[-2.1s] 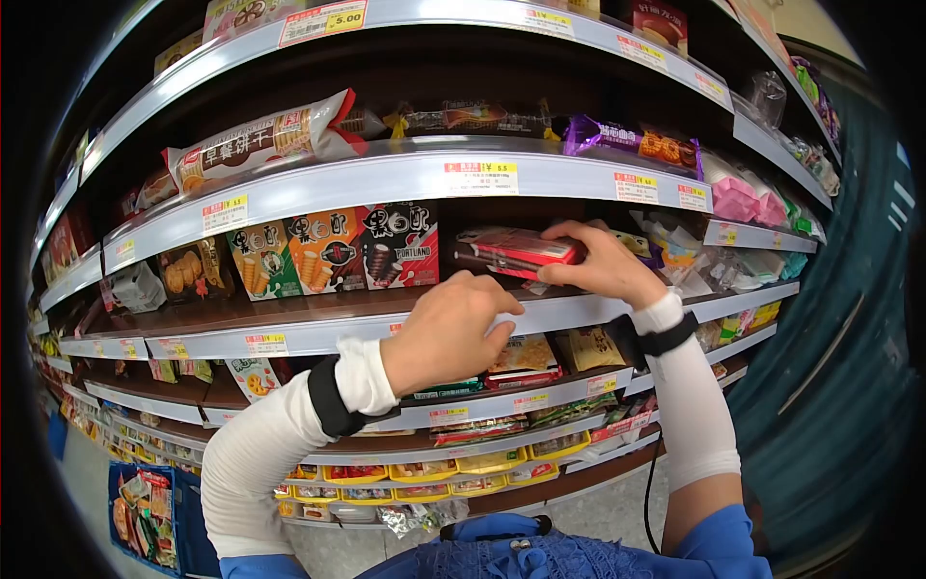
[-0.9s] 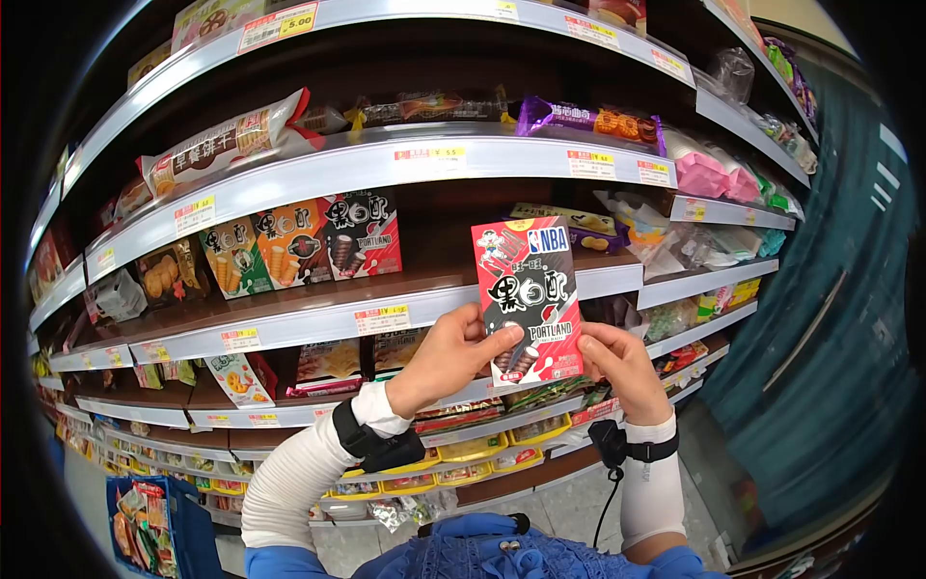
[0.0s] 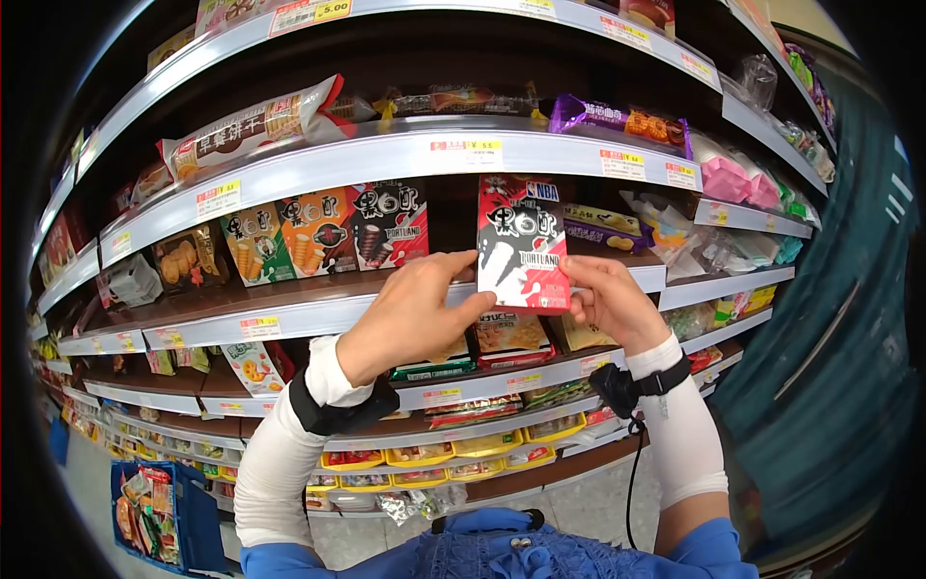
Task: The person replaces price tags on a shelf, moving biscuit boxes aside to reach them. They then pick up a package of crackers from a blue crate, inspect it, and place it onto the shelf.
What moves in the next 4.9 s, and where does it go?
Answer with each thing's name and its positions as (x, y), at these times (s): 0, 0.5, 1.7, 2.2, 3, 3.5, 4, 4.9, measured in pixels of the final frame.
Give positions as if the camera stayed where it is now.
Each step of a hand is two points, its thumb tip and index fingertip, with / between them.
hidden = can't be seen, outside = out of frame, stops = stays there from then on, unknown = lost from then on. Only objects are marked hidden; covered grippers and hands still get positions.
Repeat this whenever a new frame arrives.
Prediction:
red and black wafer roll box: (522, 243) (490, 221) (468, 209) (489, 209) (497, 206) (460, 208) (437, 213) hidden
left hand: (490, 298)/(474, 252) (463, 282)/(448, 249) (417, 290)/(409, 264) (403, 300)/(398, 273) (420, 296)/(412, 271) (406, 292)/(403, 267) (391, 287)/(384, 264) (392, 280)/(385, 255)
right hand: (568, 259)/(550, 268) (526, 219)/(519, 228) (495, 211)/(503, 214) (532, 212)/(525, 213) (530, 225)/(539, 206) (483, 214)/(491, 208) (447, 214)/(452, 203) (436, 221)/(441, 206)

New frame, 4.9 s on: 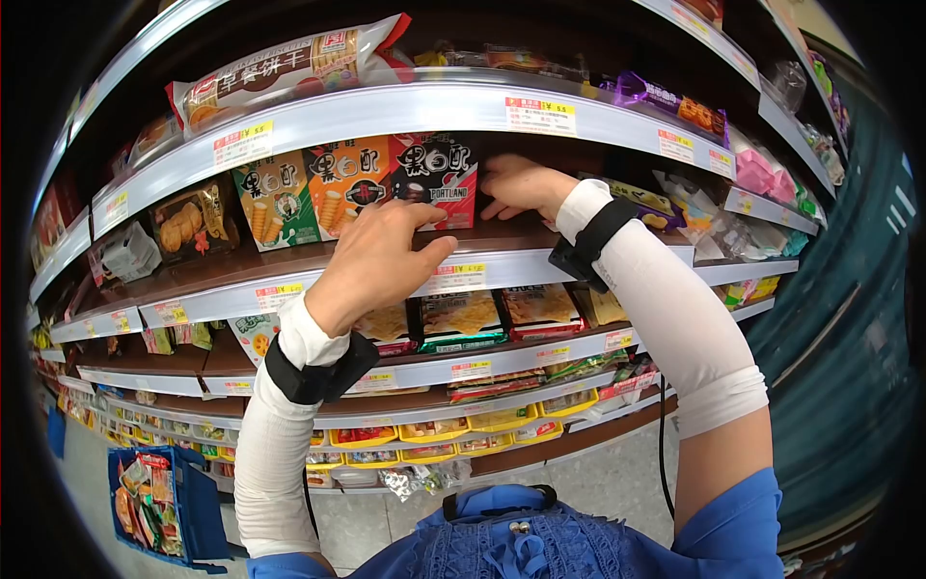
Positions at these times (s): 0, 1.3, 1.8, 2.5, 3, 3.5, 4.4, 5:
white and yellow price tag: hidden (564, 225) (588, 214) (669, 216) (665, 218) (672, 224) (629, 228) (615, 232)
purple and yellow biscuit pack: (645, 204) (645, 204) (645, 204) (632, 202) (633, 203) (642, 215) (585, 217) (575, 216)
left hand: (447, 243)/(433, 216) (557, 235)/(536, 228) (585, 225)/(575, 211) (594, 185)/(573, 171) (605, 205)/(583, 185) (615, 229)/(595, 196) (566, 236)/(544, 193) (535, 229)/(542, 195)
right hand: (482, 184)/(482, 170) (641, 240)/(634, 231) (662, 242)/(654, 228) (695, 218)/(691, 212) (687, 218)/(682, 215) (697, 221)/(692, 218) (657, 222)/(652, 217) (645, 230)/(641, 224)

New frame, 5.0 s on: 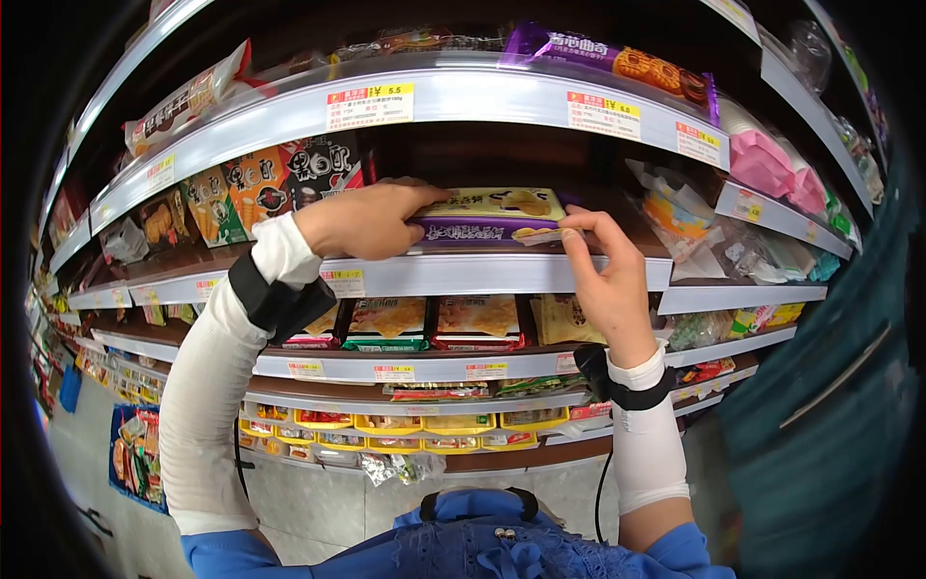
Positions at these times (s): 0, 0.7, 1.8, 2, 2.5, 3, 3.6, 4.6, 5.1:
white and yellow price tag: (541, 236) (543, 243) (495, 250) (485, 262) (485, 262) (486, 274) stops
left hand: (420, 232)/(447, 191) (443, 284)/(457, 241) (447, 293)/(454, 273) (447, 299)/(455, 277) (448, 299)/(451, 275) (448, 298)/(455, 271) (443, 298)/(447, 270) (378, 370)/(381, 356) (403, 392)/(406, 379)
right hand: (572, 234)/(571, 226) (570, 249)/(570, 236) (528, 252)/(526, 242) (517, 267)/(517, 258) (511, 267)/(511, 264) (518, 283)/(507, 263) (517, 285)/(505, 261) (512, 370)/(506, 361) (505, 401)/(499, 393)

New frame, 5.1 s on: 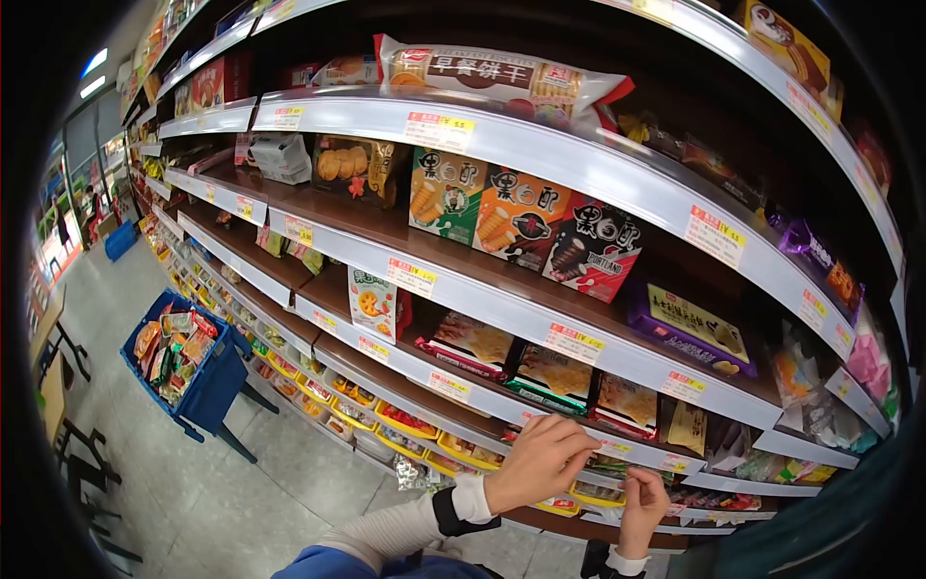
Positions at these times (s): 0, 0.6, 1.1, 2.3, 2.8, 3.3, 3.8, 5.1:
left hand: (588, 455)/(596, 446) (493, 373)/(502, 363) (294, 193)/(291, 162) (334, 223)/(341, 200) (490, 321)/(510, 299) (614, 366)/(650, 313) (628, 371)/(652, 312) (463, 455)/(477, 448)
right hand: (632, 480)/(631, 472) (586, 470)/(585, 462) (369, 324)/(360, 302) (435, 321)/(432, 298) (648, 406)/(657, 387) (744, 385)/(762, 365) (743, 380)/(756, 364) (560, 485)/(561, 474)

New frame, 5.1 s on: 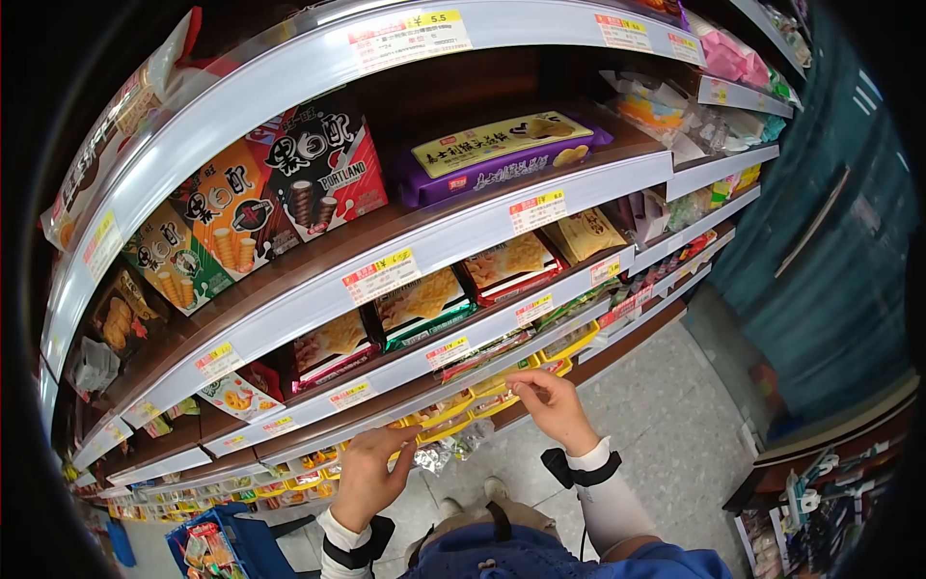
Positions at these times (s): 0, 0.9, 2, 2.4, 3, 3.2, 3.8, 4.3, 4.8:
left hand: (411, 448)/(414, 433) (311, 560)/(308, 547) (266, 548)/(262, 529) (240, 564)/(238, 549) outside outside outside outside (220, 545)/(221, 539)
right hand: (519, 387)/(509, 377) (383, 520)/(375, 511) (274, 521)/(269, 514) (263, 568)/(257, 560) outside outside outside outside outside/(224, 568)

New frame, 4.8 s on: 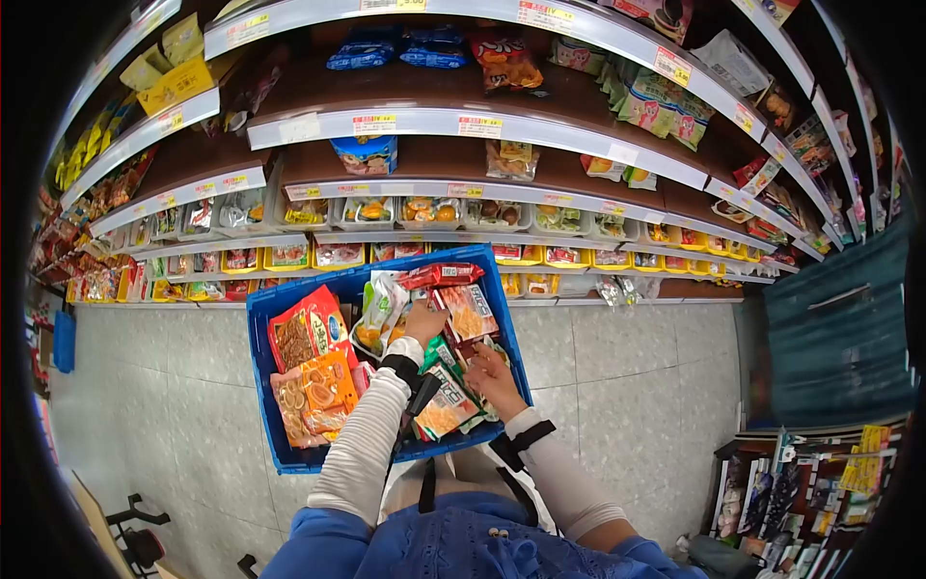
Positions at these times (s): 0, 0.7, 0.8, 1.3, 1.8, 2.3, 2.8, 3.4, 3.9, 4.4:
dark red cracker package: (466, 313) (464, 312) (458, 317) (482, 350) (600, 381) (720, 410) (737, 384) (763, 298) (771, 269) (786, 255)
left hand: (444, 310)/(429, 304) (453, 307)/(436, 299) (448, 311)/(433, 299) (459, 363)/(441, 340) (548, 388)/(541, 362) (703, 394)/(700, 400) (726, 368)/(718, 377) (754, 278)/(748, 281) (761, 253)/(758, 256) (775, 246)/(774, 249)
right hand: (468, 369)/(476, 344) (461, 346)/(469, 331) (462, 347)/(468, 333) (499, 379)/(513, 354) (613, 410)/(639, 367) (728, 433)/(742, 405) (745, 404)/(755, 381) (775, 315)/(780, 304) (781, 283)/(783, 272) (795, 266)/(798, 253)

